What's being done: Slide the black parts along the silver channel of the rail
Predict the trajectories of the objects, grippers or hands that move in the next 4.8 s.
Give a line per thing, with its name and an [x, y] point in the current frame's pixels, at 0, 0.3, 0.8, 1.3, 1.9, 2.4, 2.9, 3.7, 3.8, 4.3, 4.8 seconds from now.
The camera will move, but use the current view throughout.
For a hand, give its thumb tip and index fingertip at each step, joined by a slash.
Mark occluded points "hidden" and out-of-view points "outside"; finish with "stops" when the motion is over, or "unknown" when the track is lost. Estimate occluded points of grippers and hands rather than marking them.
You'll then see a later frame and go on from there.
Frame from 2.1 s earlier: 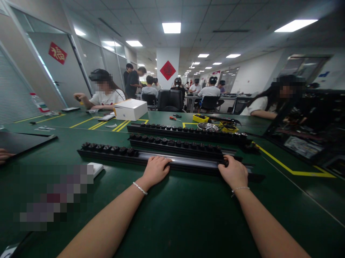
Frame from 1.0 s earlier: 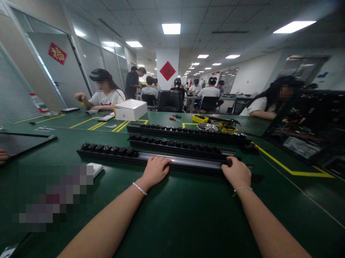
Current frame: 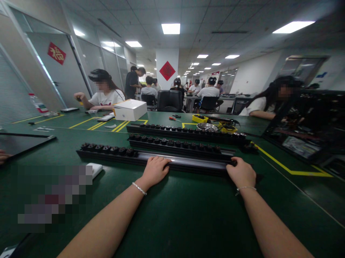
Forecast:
black socket module: [234, 163] [236, 163] [236, 163] [239, 164] [241, 165] [244, 165] [247, 165] [252, 166] [253, 166] [256, 167] [259, 167]
right hand: [230, 165]/[232, 159] [231, 165]/[234, 160] [232, 164]/[234, 159] [232, 164]/[237, 162] [235, 165]/[238, 163] [237, 164]/[242, 162] unknown

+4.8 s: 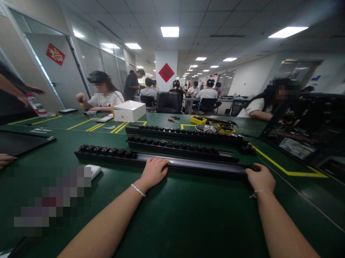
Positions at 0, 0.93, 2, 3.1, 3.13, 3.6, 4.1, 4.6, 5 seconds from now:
black socket module: [256, 168] [261, 169] [273, 158] [249, 149] stops
black socket module: [132, 154] [132, 154] [132, 154] [132, 154] [132, 154] [132, 154] [142, 155] [152, 157] [155, 158]
left hand: [166, 168]/[169, 164] [166, 168]/[169, 163] [165, 169]/[169, 165] [169, 167]/[170, 157] [166, 165]/[164, 154] [153, 159]/[149, 153] [151, 159]/[143, 149] [155, 160]/[149, 151] [157, 160]/[153, 152]
right hand: [247, 168]/[253, 166] [253, 168]/[259, 167] [271, 160]/[276, 160] unknown

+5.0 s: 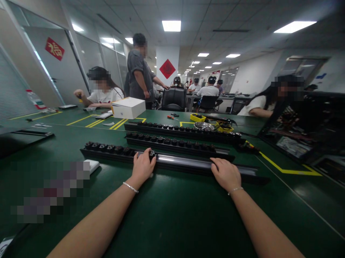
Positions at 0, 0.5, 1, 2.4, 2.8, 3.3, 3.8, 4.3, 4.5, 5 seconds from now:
black socket module: [152, 154] [153, 154] [155, 155] [161, 156] stops
left hand: [154, 157]/[150, 149] [156, 157]/[150, 150] [158, 158]/[153, 150] [163, 161]/[159, 153] stops

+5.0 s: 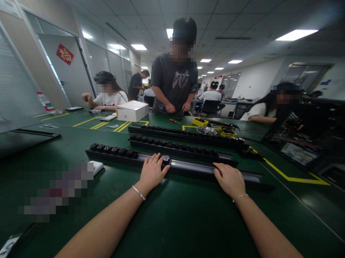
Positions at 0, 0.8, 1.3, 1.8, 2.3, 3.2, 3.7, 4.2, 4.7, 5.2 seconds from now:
black socket module: [167, 159] [168, 159] [169, 160] [169, 160] [171, 161] [173, 160] [174, 160] [176, 161] [177, 161] [179, 162]
right hand: [216, 169]/[214, 164] [216, 169]/[214, 164] [216, 169]/[213, 164] [183, 162]/[184, 160] [176, 163]/[180, 159] [178, 163]/[180, 159] [179, 163]/[180, 159] [180, 164]/[180, 159] stops

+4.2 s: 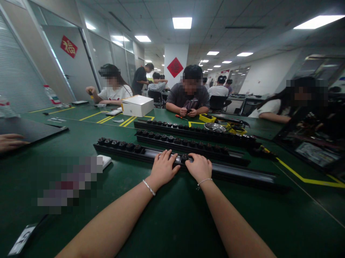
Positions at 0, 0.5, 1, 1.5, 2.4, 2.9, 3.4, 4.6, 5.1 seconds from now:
black socket module: [184, 158] [186, 158] [187, 158] [189, 159] [192, 160] [194, 160] [195, 161] [197, 161] [198, 161]
right hand: [189, 161]/[188, 156] [190, 161]/[189, 156] [192, 161]/[190, 156] [193, 161]/[193, 156] [196, 162]/[195, 157] [198, 162]/[196, 157] [199, 163]/[196, 157] [202, 163]/[197, 157] [203, 164]/[197, 157]

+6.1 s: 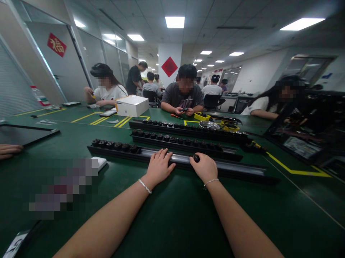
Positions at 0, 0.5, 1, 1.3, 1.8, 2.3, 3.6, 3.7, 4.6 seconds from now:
black socket module: [196, 158] [197, 158] [197, 158] [198, 157] [198, 157] [200, 157] [208, 161] [209, 161] [212, 161]
left hand: [174, 164]/[172, 153] [174, 164]/[172, 153] [174, 163]/[172, 153] [174, 163]/[172, 153] [174, 163]/[172, 153] [174, 163]/[172, 153] [172, 164]/[170, 163] stops
right hand: [192, 157]/[194, 157] [194, 158]/[196, 155] [195, 159]/[198, 153] [195, 159]/[198, 152] [197, 159]/[198, 152] [198, 159]/[201, 152] [205, 162]/[208, 155] [206, 162]/[209, 155] [211, 163]/[212, 155]

